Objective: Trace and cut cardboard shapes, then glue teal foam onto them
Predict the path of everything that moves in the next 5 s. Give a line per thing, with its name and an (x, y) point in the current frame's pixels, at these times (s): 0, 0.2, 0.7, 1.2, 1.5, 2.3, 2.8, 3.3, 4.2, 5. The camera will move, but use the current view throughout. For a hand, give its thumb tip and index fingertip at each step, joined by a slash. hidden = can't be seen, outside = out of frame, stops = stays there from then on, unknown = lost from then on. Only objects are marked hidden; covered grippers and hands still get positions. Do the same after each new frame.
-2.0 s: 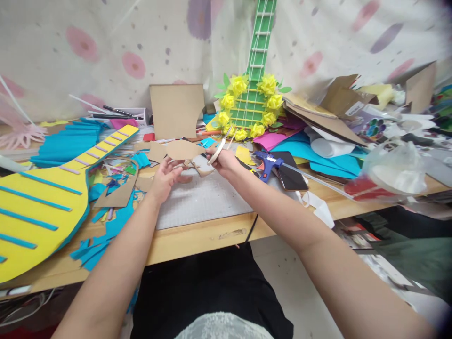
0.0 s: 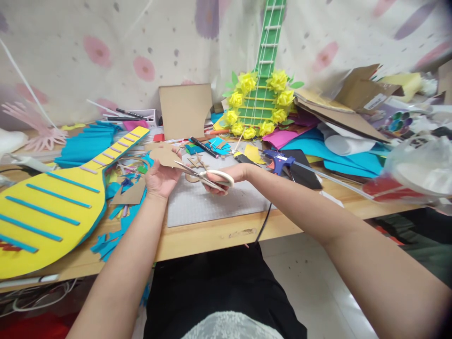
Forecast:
curved teardrop cardboard cutout: (165, 157) (165, 156) (165, 157) (165, 156) (165, 156) (165, 157) (166, 157) (165, 157) (171, 158) (177, 157)
left hand: (159, 154)/(166, 147) (159, 154)/(166, 146) (159, 154)/(166, 146) (157, 153)/(165, 146) (159, 153)/(166, 145) (159, 153)/(166, 146) (160, 153)/(166, 146) (159, 152)/(166, 146) (173, 163)/(168, 145) (171, 158)/(167, 161)
right hand: (207, 174)/(210, 191) (204, 174)/(209, 192) (203, 173)/(210, 190) (203, 171)/(211, 187) (204, 173)/(212, 187) (201, 176)/(213, 184) (199, 179)/(213, 185) (197, 173)/(209, 186) (197, 178)/(208, 186) (210, 178)/(218, 180)

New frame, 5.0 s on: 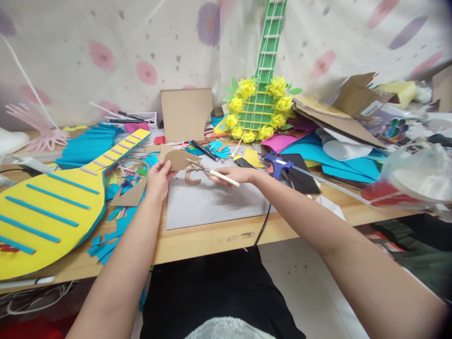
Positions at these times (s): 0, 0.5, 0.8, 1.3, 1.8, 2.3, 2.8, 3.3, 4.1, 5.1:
white-handled scissors: (213, 173) (211, 173) (199, 174) (202, 174) (205, 174) (206, 175) (214, 177) (219, 177) stops
curved teardrop cardboard cutout: (178, 160) (174, 154) (181, 158) (185, 160) (186, 161) (184, 160) (176, 157) (200, 160) (229, 151) (227, 151)
left hand: (171, 161)/(168, 163) (173, 164)/(170, 156) (180, 166)/(178, 162) (183, 166)/(179, 165) (185, 168)/(182, 166) (183, 166)/(180, 163) (173, 162)/(166, 162) (188, 163)/(186, 158) (198, 170)/(201, 168) unknown
right hand: (209, 182)/(218, 183) (204, 176)/(208, 176) (192, 179)/(195, 181) (196, 181)/(207, 183) (199, 179)/(209, 183) (200, 180)/(212, 184) (220, 185)/(222, 176) (217, 160)/(218, 161) (224, 163)/(223, 159) (222, 167)/(223, 160)

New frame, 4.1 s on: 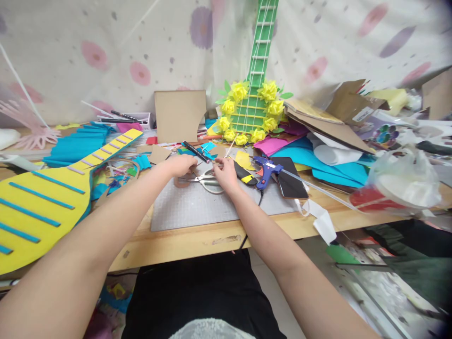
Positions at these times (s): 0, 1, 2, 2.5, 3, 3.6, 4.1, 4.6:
curved teardrop cardboard cutout: (220, 153) (218, 154) (215, 150) (217, 148) (210, 155) (198, 155) (199, 155) (185, 170)
bunch of thin cardboard trimmings: (191, 170) hidden (182, 166) (168, 153) (134, 178) (140, 184) (131, 185) (131, 185)
right hand: (214, 165)/(213, 161) (212, 169)/(213, 162) (213, 175)/(209, 161) (212, 175)/(211, 159) (219, 165)/(216, 159) (201, 178)/(200, 162) (208, 166)/(207, 160) (203, 168)/(204, 162)

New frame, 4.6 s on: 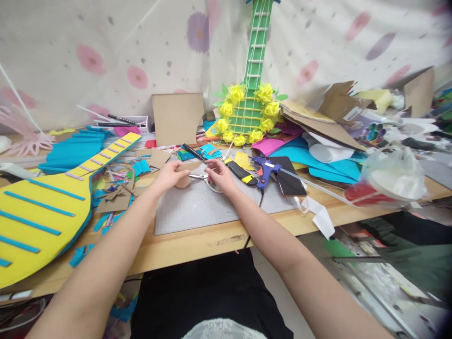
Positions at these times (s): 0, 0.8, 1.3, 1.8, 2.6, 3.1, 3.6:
curved teardrop cardboard cutout: (187, 172) (200, 172) (200, 171) (196, 170) (201, 171) stops
small teal scrap: (141, 168) (145, 167) (147, 167) (185, 179) (143, 161) (138, 162) (138, 162)
left hand: (194, 172)/(188, 171) (158, 152)/(152, 159) (151, 162)/(144, 162) (188, 170)/(187, 167) (145, 164)/(145, 156) unknown
right hand: (204, 170)/(205, 164) (205, 172)/(203, 167) (206, 171)/(203, 168) (201, 172)/(196, 169) (206, 172)/(206, 170) stops

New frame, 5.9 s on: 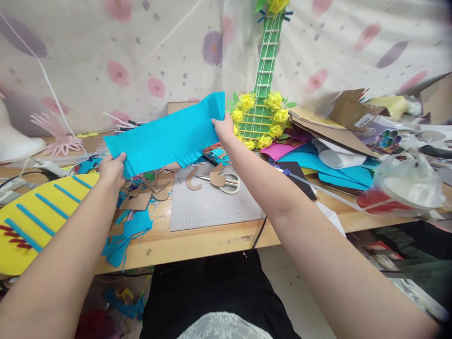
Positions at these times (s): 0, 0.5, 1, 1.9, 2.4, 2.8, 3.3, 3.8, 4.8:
curved teardrop cardboard cutout: (217, 177) (217, 177) (218, 171) (182, 172) (183, 177) (180, 174) (180, 174) (179, 175) (172, 176)
large pleated teal sheet: (167, 137) (172, 153) (180, 158) (180, 157) (179, 158) (175, 158) stops
left hand: (127, 154)/(125, 152) (144, 165)/(140, 164) (173, 165)/(176, 161) (173, 168)/(183, 163) (180, 170)/(180, 167) (176, 167)/(173, 164) (174, 168)/(171, 165) (172, 169)/(171, 168) (172, 172)/(168, 170)
right hand: (211, 119)/(214, 111) (205, 137)/(215, 124) (215, 178)/(217, 161) (192, 186)/(177, 172) (190, 186)/(185, 171) (187, 173)/(198, 165) (192, 169)/(202, 161) (192, 170)/(198, 159) (187, 185)/(179, 173)

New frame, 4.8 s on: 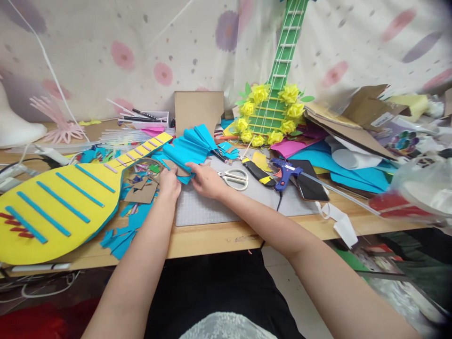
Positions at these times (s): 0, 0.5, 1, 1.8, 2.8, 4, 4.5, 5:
white-handled scissors: (232, 178) (232, 178) (232, 178) (232, 178) (228, 178) (212, 174) stops
curved teardrop cardboard cutout: (177, 169) hidden hidden (174, 155) (174, 157) (172, 154) (174, 156) (176, 155)

